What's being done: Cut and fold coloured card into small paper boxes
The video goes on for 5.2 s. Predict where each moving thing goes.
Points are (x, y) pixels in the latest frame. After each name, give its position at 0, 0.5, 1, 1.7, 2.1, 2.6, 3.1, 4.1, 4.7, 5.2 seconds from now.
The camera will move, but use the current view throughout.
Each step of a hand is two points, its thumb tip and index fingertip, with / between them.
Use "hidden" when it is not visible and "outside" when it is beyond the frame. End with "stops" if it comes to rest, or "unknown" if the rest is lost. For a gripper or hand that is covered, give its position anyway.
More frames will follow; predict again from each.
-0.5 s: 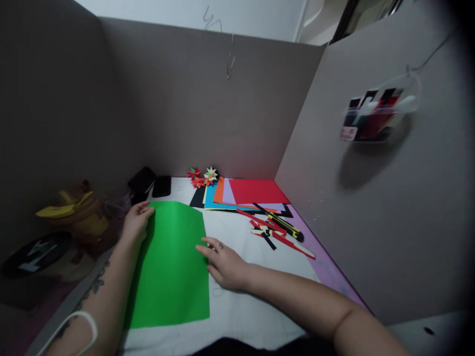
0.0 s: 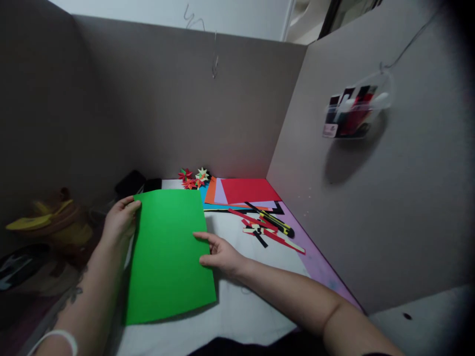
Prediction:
green card sheet: (171, 253) (207, 231) (206, 227) (197, 229) (197, 230) (197, 230) (192, 222) stops
small black card square: (154, 228) (154, 228) (154, 228) (154, 228) (152, 226) (144, 227) stops
stack of black and red card squares: (155, 229) (155, 229) (155, 229) (155, 229) (154, 228) (145, 229) stops
left hand: (143, 200)/(136, 198) (199, 237)/(201, 229) (210, 261)/(214, 245) (179, 252)/(182, 243) (166, 239)/(168, 231) (162, 237)/(165, 231) (173, 259)/(178, 254) (169, 255)/(165, 262) (165, 249)/(162, 257) (167, 255)/(167, 255)
right hand: (199, 264)/(194, 234) (230, 227)/(228, 222) (242, 239)/(231, 234) (232, 247)/(216, 244) (233, 247)/(218, 244) (233, 247)/(217, 244) (222, 238)/(215, 237) (224, 236)/(223, 238) (222, 229)/(225, 235) (224, 237)/(222, 235)

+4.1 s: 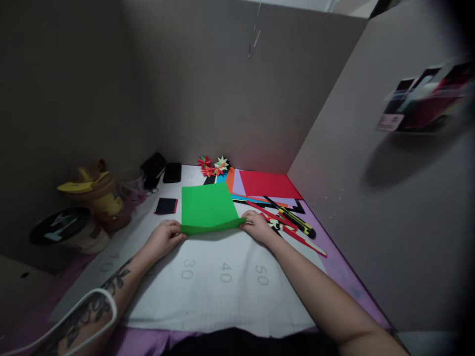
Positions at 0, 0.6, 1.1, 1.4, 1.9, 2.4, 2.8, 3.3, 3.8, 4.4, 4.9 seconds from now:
left hand: (188, 234)/(184, 240) (184, 228)/(180, 236) (186, 234)/(185, 234) (186, 231)/(182, 239) (185, 224)/(180, 233) (186, 224)/(180, 233) (186, 225)/(180, 233) (184, 225)/(183, 227) (185, 226)/(190, 223) (194, 223)/(198, 222) (194, 250)/(191, 231)
right hand: (240, 225)/(239, 226) (239, 218)/(241, 224) (240, 226)/(238, 223) (240, 221)/(241, 226) (240, 215)/(241, 220) (239, 216)/(241, 221) (239, 216)/(241, 220) (239, 216)/(240, 220) (199, 231)/(198, 218) (236, 238)/(237, 222) (237, 237)/(237, 222)

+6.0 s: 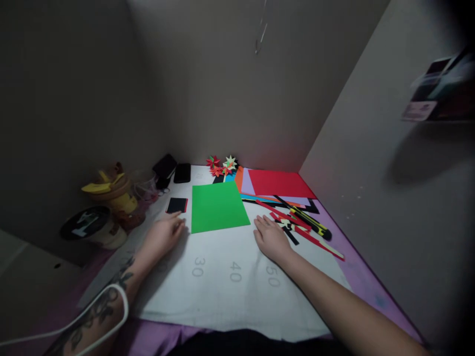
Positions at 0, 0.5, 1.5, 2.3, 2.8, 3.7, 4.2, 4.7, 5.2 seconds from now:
small black card square: (177, 205) (180, 204) (179, 203) (211, 212) (208, 222) stops
left hand: (184, 225)/(185, 227) (177, 214)/(183, 192) (175, 212)/(180, 207) (208, 227)/(213, 226) (207, 247)/(210, 235) (196, 246)/(202, 234) (197, 247)/(206, 232) stops
right hand: (257, 230)/(254, 219) (255, 231)/(253, 218) (255, 231)/(253, 218) (217, 213)/(220, 203) (216, 221)/(215, 211) (215, 221)/(215, 213) (213, 216)/(213, 214) (211, 211)/(211, 216) (211, 214)/(210, 216)

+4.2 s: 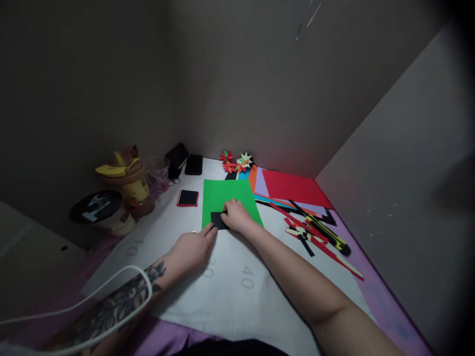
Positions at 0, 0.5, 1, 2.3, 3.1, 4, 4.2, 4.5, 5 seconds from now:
green card sheet: (229, 198) (229, 198) (229, 198) (229, 198) (233, 202) (229, 198) (226, 194) (226, 196) (250, 177)
small black card square: (219, 221) (220, 220) (220, 220) (202, 228) (186, 195) stops
left hand: (208, 244)/(217, 229) (206, 245)/(218, 230) (206, 245)/(217, 230) (203, 230)/(203, 206) (227, 244)/(230, 223) (227, 230)/(226, 213) (221, 222)/(224, 218) (218, 220)/(226, 219) (229, 220)/(235, 205)
right hand: (225, 214)/(224, 212) (222, 208)/(222, 214) (223, 212)/(221, 213) (221, 249)/(208, 233) (228, 246)/(227, 224) (258, 238)/(254, 221) (259, 227)/(254, 209) (246, 220)/(237, 206) (267, 189)/(260, 187)

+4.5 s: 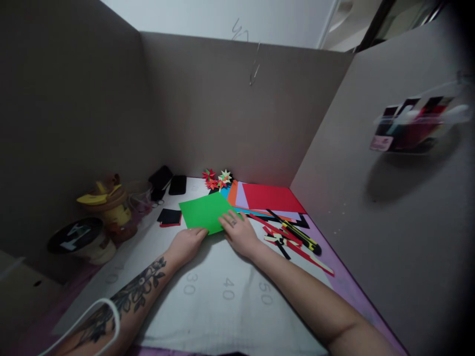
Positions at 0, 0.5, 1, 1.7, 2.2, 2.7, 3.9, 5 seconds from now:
green card sheet: (208, 213) (227, 194) (215, 218) stops
left hand: (200, 238)/(208, 235) (209, 236)/(214, 220) (186, 244)/(206, 235) (193, 229)/(185, 240) (192, 226)/(187, 223) (192, 227)/(185, 223) (191, 230)/(184, 226) (192, 230)/(182, 227)
right hand: (226, 234)/(218, 222) (241, 203)/(236, 202) (241, 243)/(245, 218) (238, 225)/(239, 231) (236, 223)/(239, 218) stops

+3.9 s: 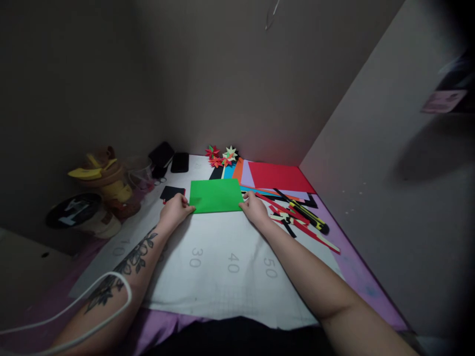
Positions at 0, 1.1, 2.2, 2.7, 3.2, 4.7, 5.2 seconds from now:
left hand: (194, 207)/(187, 204) (194, 207)/(185, 204) (197, 210)/(201, 206) (194, 209)/(201, 206) (193, 211)/(200, 210) (211, 210)/(210, 196) (210, 210)/(207, 197)
right hand: (242, 204)/(243, 198) (241, 204)/(246, 198) (226, 215)/(221, 210) (217, 212)/(209, 212) (196, 219)/(197, 212) (230, 209)/(234, 195) (241, 197)/(245, 186)

